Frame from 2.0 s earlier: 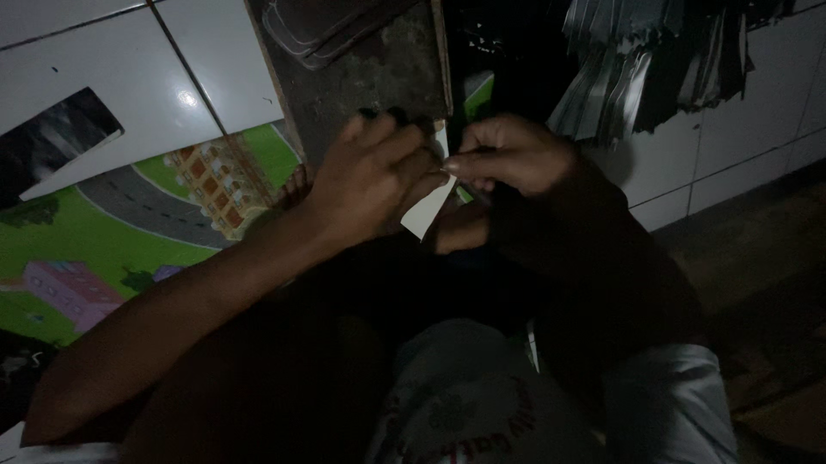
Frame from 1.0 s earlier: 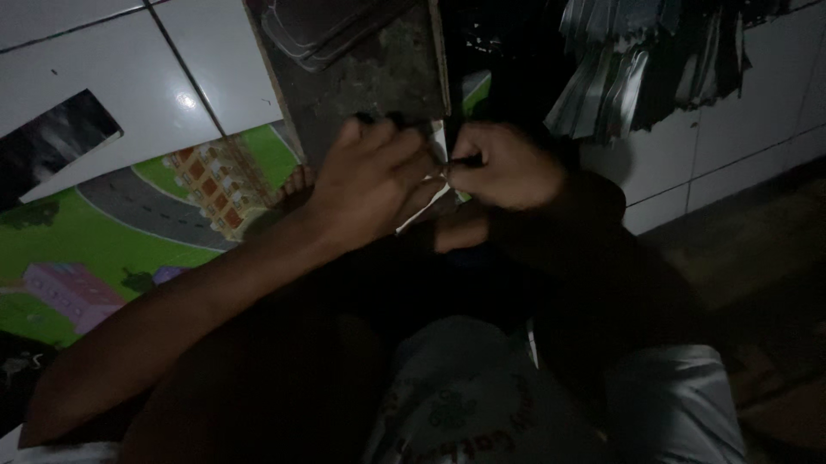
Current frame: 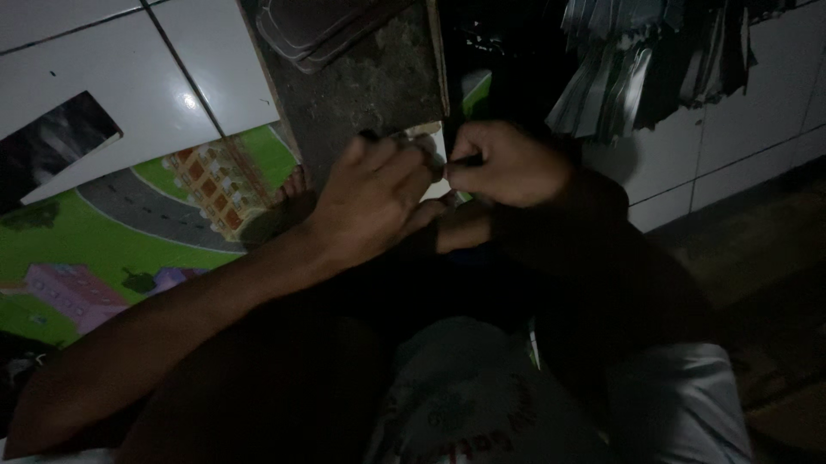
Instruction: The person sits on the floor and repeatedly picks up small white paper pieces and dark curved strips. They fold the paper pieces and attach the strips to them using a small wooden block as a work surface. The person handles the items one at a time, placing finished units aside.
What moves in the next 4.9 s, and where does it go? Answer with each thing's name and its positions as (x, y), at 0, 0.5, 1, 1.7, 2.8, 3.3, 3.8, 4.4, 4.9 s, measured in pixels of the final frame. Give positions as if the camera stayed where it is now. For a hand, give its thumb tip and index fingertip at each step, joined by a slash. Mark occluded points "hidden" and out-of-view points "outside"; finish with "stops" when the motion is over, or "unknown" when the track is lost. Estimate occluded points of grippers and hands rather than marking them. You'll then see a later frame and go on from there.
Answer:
brown leather piece with cream backing: (426, 184) (435, 179) (438, 179) (439, 178) (442, 179) (435, 179) (431, 168) (439, 171) (436, 175)
small dark hammer: hidden hidden hidden hidden hidden hidden (470, 166) (488, 159) (475, 174)
left hand: (431, 212)/(432, 176) (432, 213)/(430, 185) (429, 214)/(430, 191) (438, 194)/(429, 172) (442, 199)/(425, 179) (442, 209)/(438, 168) (421, 217)/(416, 189) (422, 214)/(411, 199) (422, 216)/(417, 198)
right hand: (449, 177)/(461, 174) (449, 171)/(466, 174) (451, 169)/(470, 173) (448, 142)/(448, 149) (465, 121)/(452, 135) (471, 156)/(464, 154) (465, 166)/(464, 158) (500, 187)/(519, 166) (468, 201)/(476, 176)

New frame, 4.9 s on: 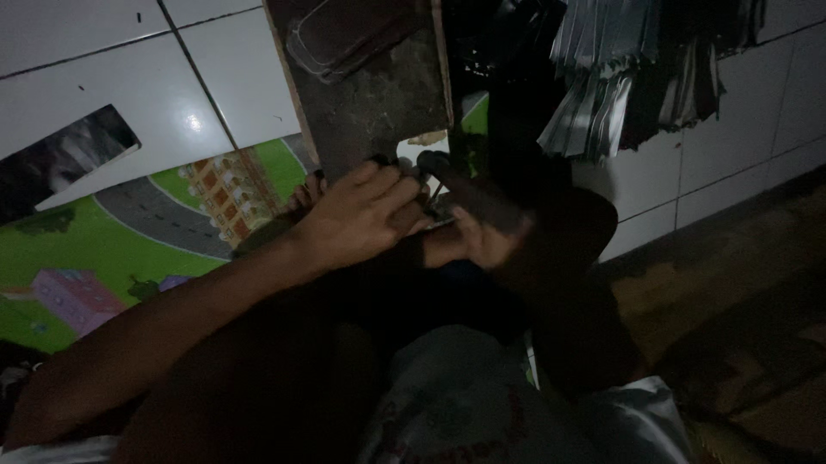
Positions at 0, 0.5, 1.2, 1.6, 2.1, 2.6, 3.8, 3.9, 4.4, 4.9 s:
brown leather piece with cream backing: (431, 188) (428, 172) (432, 167) (421, 185) outside hidden hidden hidden hidden hidden
small dark hammer: (467, 188) (503, 184) (487, 181) (476, 171) (463, 160) stops
left hand: (418, 226)/(413, 209) (420, 224)/(412, 209) (411, 211)/(432, 178) (404, 199)/(408, 147) (205, 39)/outside (183, 28)/outside (62, 87)/outside outside unknown
right hand: (462, 212)/(469, 189) (492, 212)/(506, 200) (463, 198)/(468, 176) (467, 196)/(467, 179) (498, 39)/(494, 45) (474, 144)/(474, 141) (504, 156)/(501, 146) (508, 153)/(506, 143) (504, 203)/(501, 185) (405, 405)/(372, 367)

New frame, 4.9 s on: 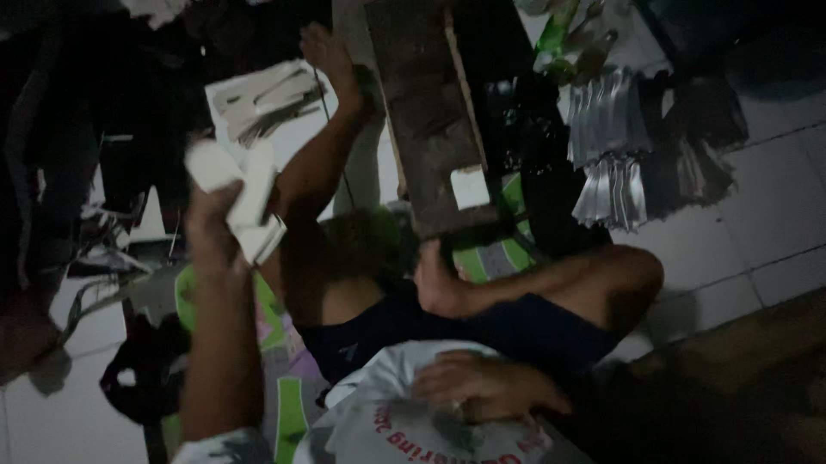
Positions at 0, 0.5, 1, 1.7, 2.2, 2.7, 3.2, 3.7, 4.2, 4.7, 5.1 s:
stack of cream rounded cards: (241, 193) (302, 201) (309, 170) (373, 191) hidden hidden hidden hidden hidden hidden hidden
stack of brown leather pieces: (436, 116) (436, 116) (436, 116) (436, 116) (398, 127) (401, 120) (397, 117) (392, 120) (391, 106) stops
left hand: (234, 190)/(211, 142) (275, 190)/(282, 173) (305, 167)/(287, 147) (342, 154)/(362, 164) (379, 143)/(373, 136) (388, 154)/(379, 101) (393, 142)/(384, 99) (388, 147)/(381, 101) (384, 137)/(373, 97) (415, 197)/(414, 172) (425, 197)/(426, 176)
right hand: (451, 363)/(426, 324) (447, 269)/(441, 230) (452, 258)/(450, 219) (396, 262)/(406, 208) (410, 127)/(419, 105) (406, 118)/(420, 96) (406, 144)/(404, 92) (410, 143)/(406, 106) (408, 130)/(405, 93) (447, 209)/(444, 198) (445, 189)/(439, 177)

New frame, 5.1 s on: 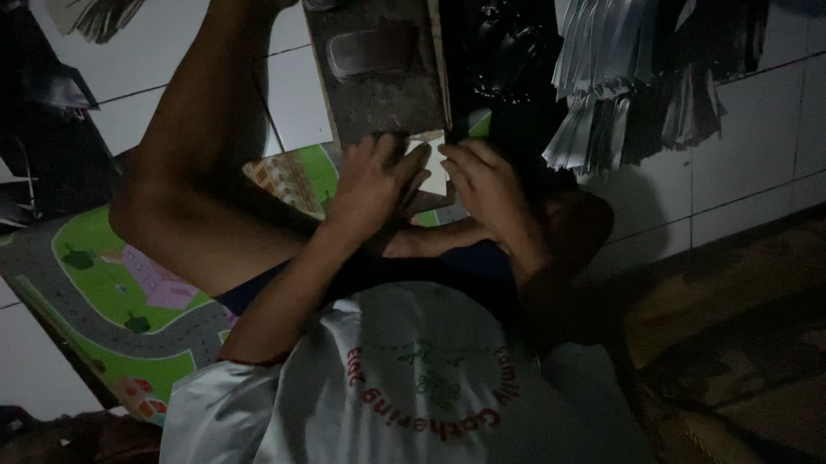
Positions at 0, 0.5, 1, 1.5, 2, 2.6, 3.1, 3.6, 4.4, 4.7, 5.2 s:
brown leather piece with cream backing: (426, 191) (433, 195) (441, 194) (447, 187) (455, 186) (450, 187) (454, 193) stops
left hand: (421, 175)/(425, 147) (416, 184)/(425, 163) (416, 199)/(431, 185) (438, 192)/(444, 170) (440, 190)/(444, 177) (450, 171)/(443, 154) (451, 178)/(443, 158) (447, 175)/(444, 159) (447, 176)/(440, 162) stops
right hand: (448, 165)/(441, 148) (456, 182)/(444, 164) (469, 178)/(463, 157) (462, 146)/(458, 157) (473, 141)/(462, 154) (461, 167)/(461, 161) (454, 169)/(459, 168) (457, 170)/(463, 170) stops

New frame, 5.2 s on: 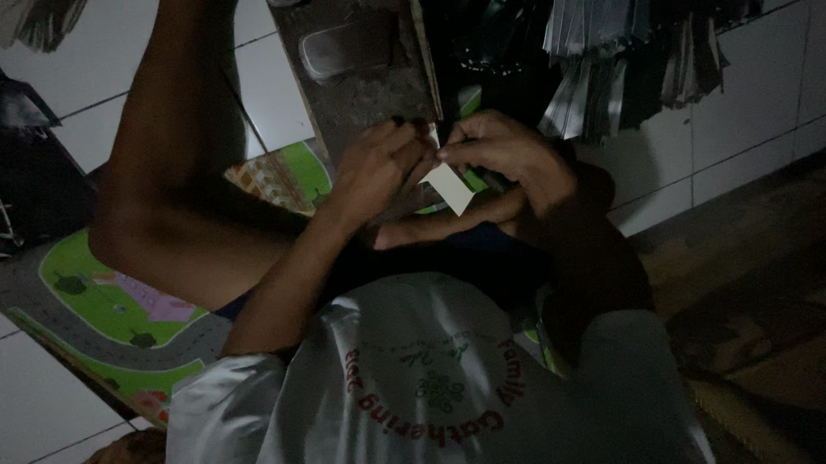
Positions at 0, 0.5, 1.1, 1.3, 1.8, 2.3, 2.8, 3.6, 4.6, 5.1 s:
brown leather piece with cream backing: (439, 186) (435, 183) (433, 188) (433, 190) (432, 194) (431, 195) (428, 194) (422, 192) (422, 184) (423, 176)

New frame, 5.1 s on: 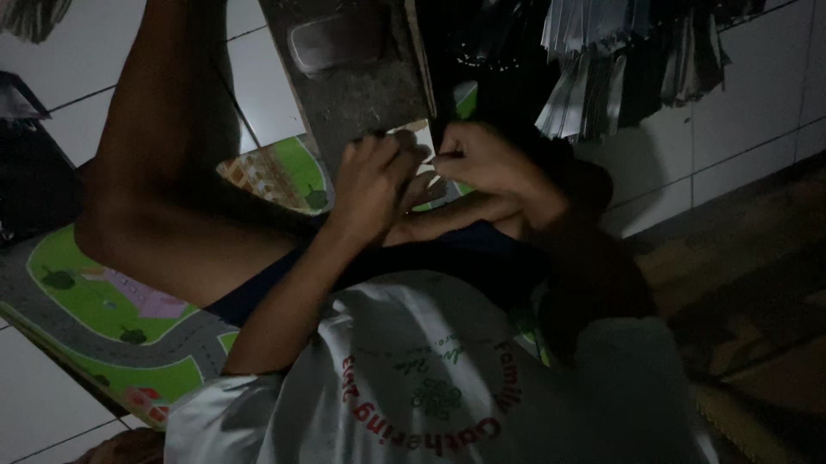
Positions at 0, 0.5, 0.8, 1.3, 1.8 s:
left hand: (422, 181)/(424, 158) (419, 182)/(427, 163) (433, 197)/(425, 165) (433, 195)/(427, 171) (433, 200)/(428, 184)

